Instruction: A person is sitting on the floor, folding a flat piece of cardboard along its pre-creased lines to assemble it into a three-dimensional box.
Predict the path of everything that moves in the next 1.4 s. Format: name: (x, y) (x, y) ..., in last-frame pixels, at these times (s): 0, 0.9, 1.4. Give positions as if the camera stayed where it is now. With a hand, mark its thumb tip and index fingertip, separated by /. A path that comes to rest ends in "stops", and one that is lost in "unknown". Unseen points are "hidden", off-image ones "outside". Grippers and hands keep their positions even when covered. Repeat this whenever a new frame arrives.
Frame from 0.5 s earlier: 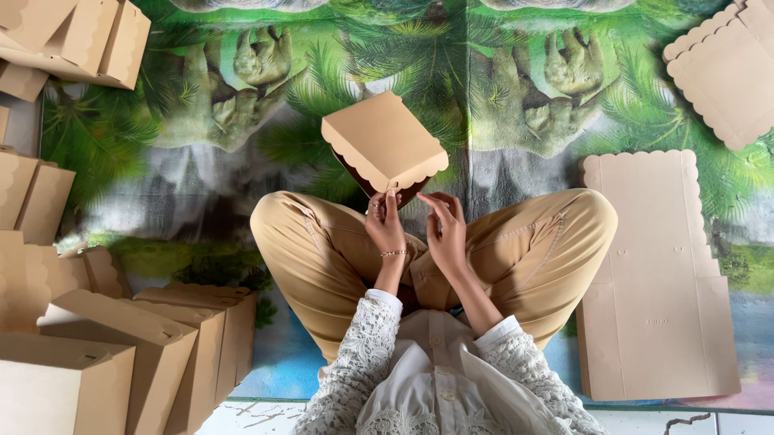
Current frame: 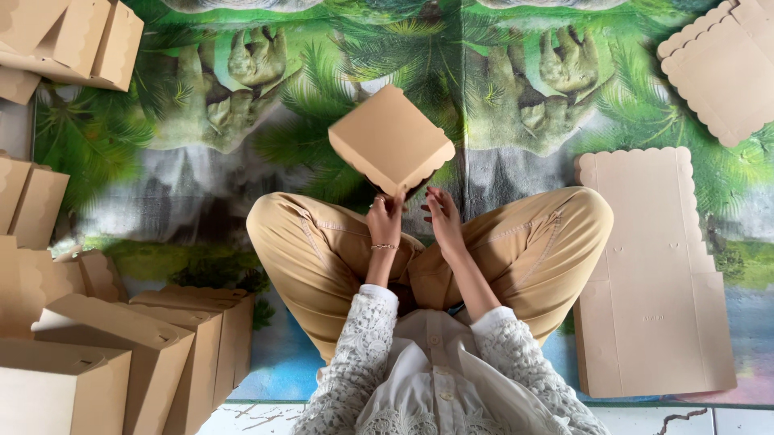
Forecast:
brown cardboard box with scalloped lid: (391, 140) (397, 155) (397, 158)
left hand: (402, 197)/(397, 207) (373, 159)/(352, 160) (357, 154)/(351, 163)
right hand: (430, 197)/(428, 187) (431, 147)/(445, 139) (428, 144)/(440, 141)

